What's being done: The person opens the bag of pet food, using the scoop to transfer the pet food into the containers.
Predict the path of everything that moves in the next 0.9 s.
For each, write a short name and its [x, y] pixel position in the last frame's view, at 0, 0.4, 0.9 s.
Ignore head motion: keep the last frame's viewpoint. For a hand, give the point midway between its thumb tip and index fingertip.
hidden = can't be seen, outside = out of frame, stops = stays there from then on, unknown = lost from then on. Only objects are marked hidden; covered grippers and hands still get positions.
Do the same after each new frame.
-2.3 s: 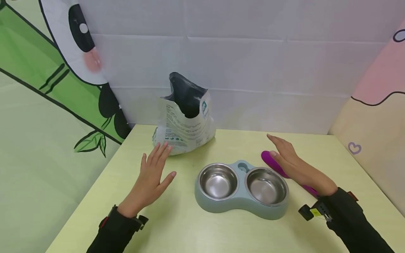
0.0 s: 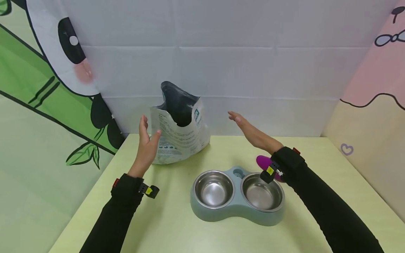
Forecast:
right hand: [227, 116] [222, 108] [212, 99]

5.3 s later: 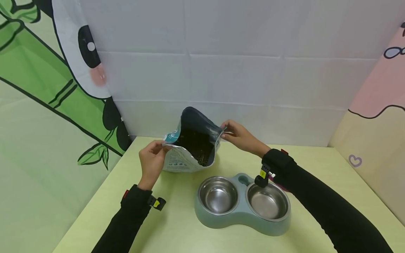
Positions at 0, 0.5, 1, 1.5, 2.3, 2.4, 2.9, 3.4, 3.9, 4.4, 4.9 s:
white and teal pet food bag: [191, 145] [191, 145] [193, 147] [196, 145] [205, 137] [205, 137] [208, 134] [206, 135] [205, 137] [199, 143] [199, 143]
left hand: [164, 144] [164, 147] [164, 151] [170, 151] [184, 145] [185, 145] [188, 142] [186, 144] [184, 145] [177, 151] [177, 151]
right hand: [216, 133] [217, 135] [219, 139] [223, 138] [233, 131] [233, 131] [234, 127] [246, 125] [257, 133] [274, 145] [283, 150]

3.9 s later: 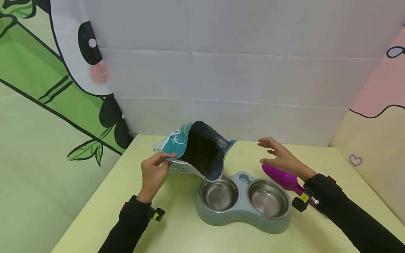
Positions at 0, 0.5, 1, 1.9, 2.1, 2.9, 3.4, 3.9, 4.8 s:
white and teal pet food bag: [192, 150] [184, 157] stops
purple plastic scoop: [288, 181] [288, 181] [288, 181] [288, 181] [288, 181] [283, 198] [283, 198] [284, 198] [295, 188]
left hand: [168, 157] [159, 162] stops
right hand: [253, 151] [270, 167] [281, 174] [295, 191] [296, 193] [293, 205] [291, 206] [291, 206] [300, 198]

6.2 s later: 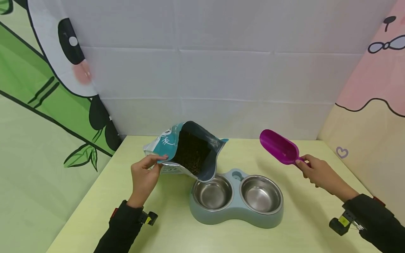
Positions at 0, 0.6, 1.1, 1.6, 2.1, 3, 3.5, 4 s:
purple plastic scoop: [288, 153] [279, 153] [269, 153] [246, 156] [235, 155] [221, 146] [218, 148] [214, 152]
right hand: [290, 163] [289, 165] [281, 163] [260, 164] [243, 158] [227, 147] [217, 145] [208, 146]

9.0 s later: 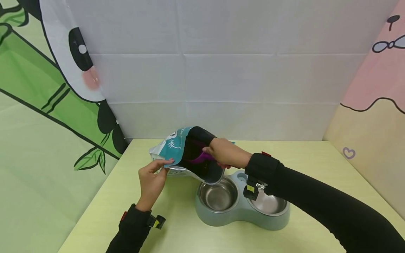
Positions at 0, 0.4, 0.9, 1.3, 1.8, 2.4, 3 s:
purple plastic scoop: [202, 156] [205, 156] [208, 154] [210, 154] [213, 155] stops
right hand: [201, 154] [208, 156] [215, 158] [219, 158] [222, 160] stops

